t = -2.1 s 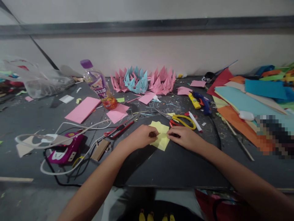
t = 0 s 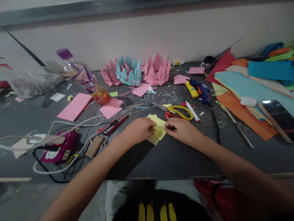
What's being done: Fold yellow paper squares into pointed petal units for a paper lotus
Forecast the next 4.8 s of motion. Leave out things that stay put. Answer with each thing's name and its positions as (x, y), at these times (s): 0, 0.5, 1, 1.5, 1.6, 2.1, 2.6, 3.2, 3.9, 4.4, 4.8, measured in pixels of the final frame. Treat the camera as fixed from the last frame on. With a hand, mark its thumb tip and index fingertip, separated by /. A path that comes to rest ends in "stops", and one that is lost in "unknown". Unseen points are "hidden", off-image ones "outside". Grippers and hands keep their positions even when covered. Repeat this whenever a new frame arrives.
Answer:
folded yellow paper petal: (158, 132) (159, 133) (159, 131) (160, 128) (160, 127) (160, 130) (161, 131) (161, 130) (160, 121) (157, 132) (158, 131)
left hand: (150, 130)/(151, 133) (150, 138)/(157, 135) (151, 135)/(157, 132) (157, 129)/(159, 132) (158, 129)/(160, 131) (160, 131)/(163, 131) (159, 134)/(164, 135) (160, 131)/(160, 136) (159, 123)/(160, 119) (153, 131)/(156, 129) (153, 132)/(156, 133)
right hand: (166, 129)/(164, 131) (171, 135)/(160, 134) (166, 135)/(160, 133) (166, 127)/(161, 127) (165, 127)/(161, 127) (166, 129)/(160, 128) (163, 132)/(157, 130) (164, 132)/(158, 137) (164, 121)/(160, 123) (160, 131)/(157, 131) (159, 130)/(157, 133)

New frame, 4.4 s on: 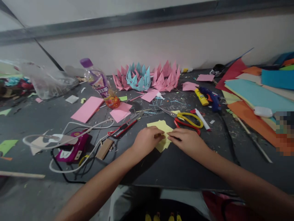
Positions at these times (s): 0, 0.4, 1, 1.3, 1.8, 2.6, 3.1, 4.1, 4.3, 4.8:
folded yellow paper petal: (165, 138) (167, 137) (166, 138) (165, 139) (166, 140) (167, 139) (168, 137) (166, 136) (177, 116) (181, 115)
stack of yellow paper squares: (158, 127) (158, 127) (158, 127) (158, 127) (158, 127) (158, 127) (158, 127) (158, 127) (158, 135) (158, 134)
left hand: (162, 137)/(165, 135) (162, 138)/(165, 139) (161, 141)/(164, 141) (160, 143)/(164, 141) (160, 144)/(162, 142) (158, 146)/(164, 143) (160, 153)/(168, 143) (155, 127)/(159, 122) (152, 125)/(156, 117) (153, 125)/(156, 115)
right hand: (170, 137)/(165, 137) (169, 136)/(166, 139) (172, 139)/(166, 141) (172, 143)/(165, 142) (171, 142)/(166, 141) (177, 141)/(168, 140) (179, 141)/(169, 140) (173, 138)/(170, 134) (181, 122)/(182, 117) (181, 119)/(181, 114)

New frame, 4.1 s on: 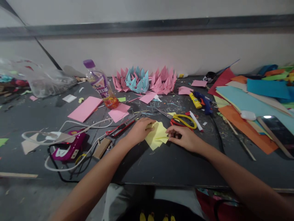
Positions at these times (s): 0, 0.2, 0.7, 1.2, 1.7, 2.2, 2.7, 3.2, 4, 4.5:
folded yellow paper petal: (162, 136) (172, 117) (177, 117) stops
yellow paper square: hidden (157, 131) (157, 131) (157, 131) (155, 128) (162, 130) (161, 134) (160, 138) stops
stack of yellow paper squares: (154, 136) (155, 135) (155, 134) (153, 125) stops
left hand: (152, 128)/(156, 123) (149, 125)/(153, 118) (151, 125)/(153, 116) (154, 127)/(155, 119) (154, 126)/(156, 117) (159, 128)/(158, 115) (152, 133)/(158, 130) (150, 139)/(156, 139) stops
right hand: (169, 138)/(166, 134) (177, 123)/(177, 118) (177, 120)/(176, 116) (167, 140)/(164, 139) (169, 132)/(171, 136) (169, 130)/(166, 120) (167, 133)/(161, 130) (172, 140)/(163, 140) stops

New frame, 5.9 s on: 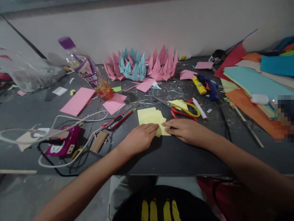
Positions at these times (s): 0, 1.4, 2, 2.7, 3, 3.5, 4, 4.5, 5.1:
yellow paper square: (162, 130) (165, 128) (166, 128) (167, 125) (170, 124) (169, 116) (171, 117) (165, 122) (165, 137)
left hand: (153, 134)/(157, 131) (160, 125)/(162, 127) (161, 127)/(163, 128) (166, 123)/(167, 125) (168, 124)/(169, 126) (159, 114)/(161, 110) (169, 125)/(170, 114) (164, 120)/(162, 122) (157, 126)/(154, 127)
right hand: (172, 132)/(164, 132) (165, 126)/(162, 127) (168, 126)/(167, 130) (172, 122)/(169, 125) (176, 120)/(174, 125) (172, 120)/(168, 122) (170, 121)/(171, 127) (173, 115)/(175, 121) (169, 126)/(171, 129)

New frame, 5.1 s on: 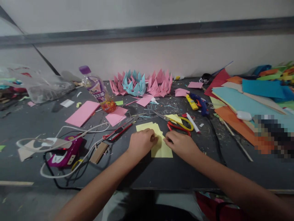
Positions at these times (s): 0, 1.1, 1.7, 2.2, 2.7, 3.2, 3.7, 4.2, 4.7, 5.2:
left hand: (155, 138)/(152, 139) (158, 148)/(157, 147) (158, 148)/(157, 147) (158, 148)/(158, 147) (158, 149)/(158, 146) (161, 150)/(162, 145) (162, 153)/(162, 142) (162, 155)/(160, 146) (154, 165)/(154, 152) (157, 150)/(159, 148)
right hand: (166, 138)/(168, 141) (166, 145)/(162, 147) (165, 145)/(163, 147) (165, 146)/(163, 147) (165, 146)/(164, 147) (165, 146)/(165, 147) (171, 152)/(173, 156) (164, 141)/(159, 137) (165, 142)/(161, 136) (164, 159)/(159, 149)

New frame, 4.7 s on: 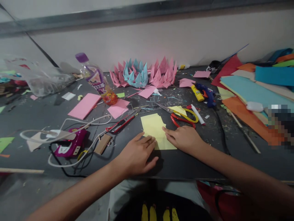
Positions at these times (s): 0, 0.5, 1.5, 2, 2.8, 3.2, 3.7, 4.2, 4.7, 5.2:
yellow paper square: (164, 141) (167, 143) (164, 132) stops
left hand: (157, 156)/(157, 144) (160, 142)/(162, 140) (160, 143)/(160, 139) (159, 148)/(161, 144) (161, 151)/(164, 144) (161, 152)/(163, 145) (162, 154)/(164, 143) (162, 154)/(163, 145) (163, 155)/(164, 144) (168, 159)/(167, 143)
right hand: (168, 134)/(164, 128) (167, 150)/(161, 141) (169, 137)/(167, 139) (166, 133)/(169, 136) stops

